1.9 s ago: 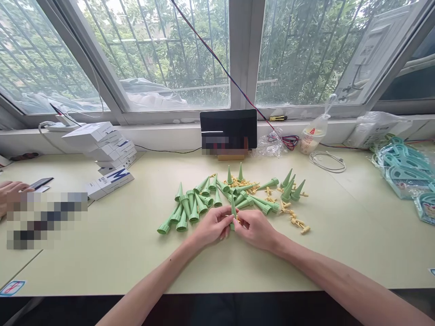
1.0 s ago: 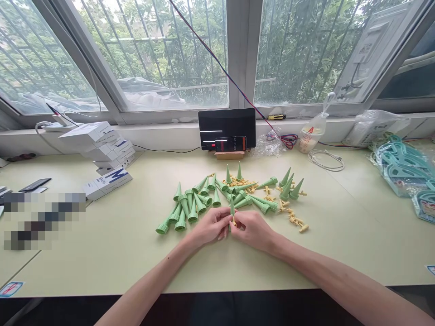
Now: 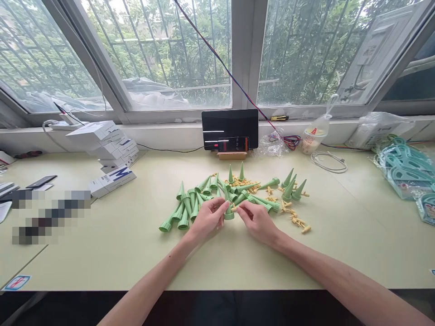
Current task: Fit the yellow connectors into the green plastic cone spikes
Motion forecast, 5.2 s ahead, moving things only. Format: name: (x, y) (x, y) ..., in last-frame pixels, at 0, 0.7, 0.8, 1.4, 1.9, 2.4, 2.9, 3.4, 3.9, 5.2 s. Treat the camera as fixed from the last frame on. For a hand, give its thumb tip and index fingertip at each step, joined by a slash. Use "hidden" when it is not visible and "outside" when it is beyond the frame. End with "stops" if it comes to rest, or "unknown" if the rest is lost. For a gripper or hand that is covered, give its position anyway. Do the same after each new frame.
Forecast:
green plastic cone spike: (228, 206) (228, 220) (230, 227) stops
yellow connector peg: (235, 208) (235, 218) (235, 224) stops
left hand: (232, 202)/(228, 211) (230, 211)/(231, 215) (230, 215)/(232, 219) (232, 209)/(231, 218) (229, 204)/(226, 216) (229, 204)/(218, 217) (228, 205)/(218, 217) (229, 205)/(219, 217) (229, 205)/(217, 217) (234, 214)/(227, 224)
right hand: (238, 209)/(240, 218) (241, 204)/(246, 216) (241, 205)/(247, 216) (240, 206)/(246, 218) (246, 201)/(243, 203) (253, 192)/(250, 188) (253, 193)/(250, 190) (254, 192)/(250, 192) (256, 190)/(252, 195) (238, 211)/(229, 210)

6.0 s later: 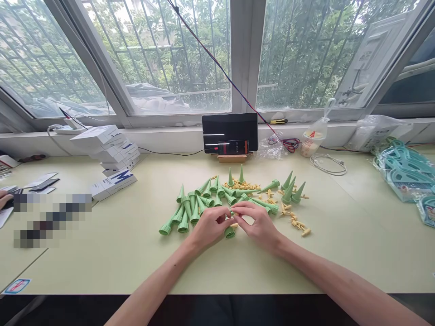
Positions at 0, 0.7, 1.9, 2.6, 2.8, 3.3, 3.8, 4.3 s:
small yellow connector cap: (232, 215) (234, 212) (242, 205) (239, 210) (236, 212) (234, 212) hidden hidden
left hand: (235, 218)/(229, 224) (230, 210)/(234, 211) (230, 210)/(223, 222) (233, 213)/(230, 222) (232, 212)/(229, 223) (232, 213)/(230, 222) (234, 215)/(231, 224) (235, 218)/(229, 227)
right hand: (235, 215)/(228, 214) (240, 209)/(235, 209) (243, 200)/(245, 210) (240, 204)/(242, 211) (237, 207)/(239, 214) (236, 209)/(238, 214) (240, 204)/(242, 210) (240, 205)/(242, 211)

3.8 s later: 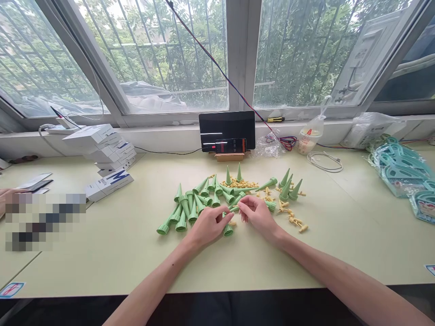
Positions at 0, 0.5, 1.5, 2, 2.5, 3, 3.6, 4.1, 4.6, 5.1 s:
green plastic cone spike: (228, 229) (228, 228) (225, 215) stops
yellow connector peg: (232, 225) (234, 224) (231, 210) stops
left hand: (232, 214)/(229, 222) (233, 216)/(227, 225) (227, 208)/(229, 208) stops

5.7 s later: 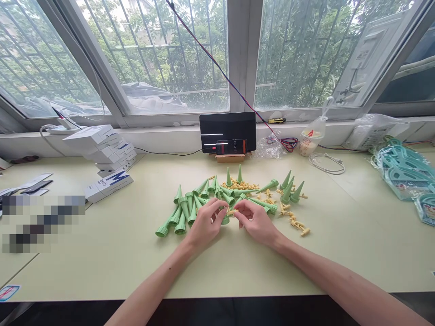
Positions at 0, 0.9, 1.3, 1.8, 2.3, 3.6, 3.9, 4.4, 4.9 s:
green plastic cone spike: (224, 216) (224, 211) (223, 208) stops
left hand: (226, 209)/(229, 211) (228, 206)/(226, 201) (234, 212)/(230, 215) stops

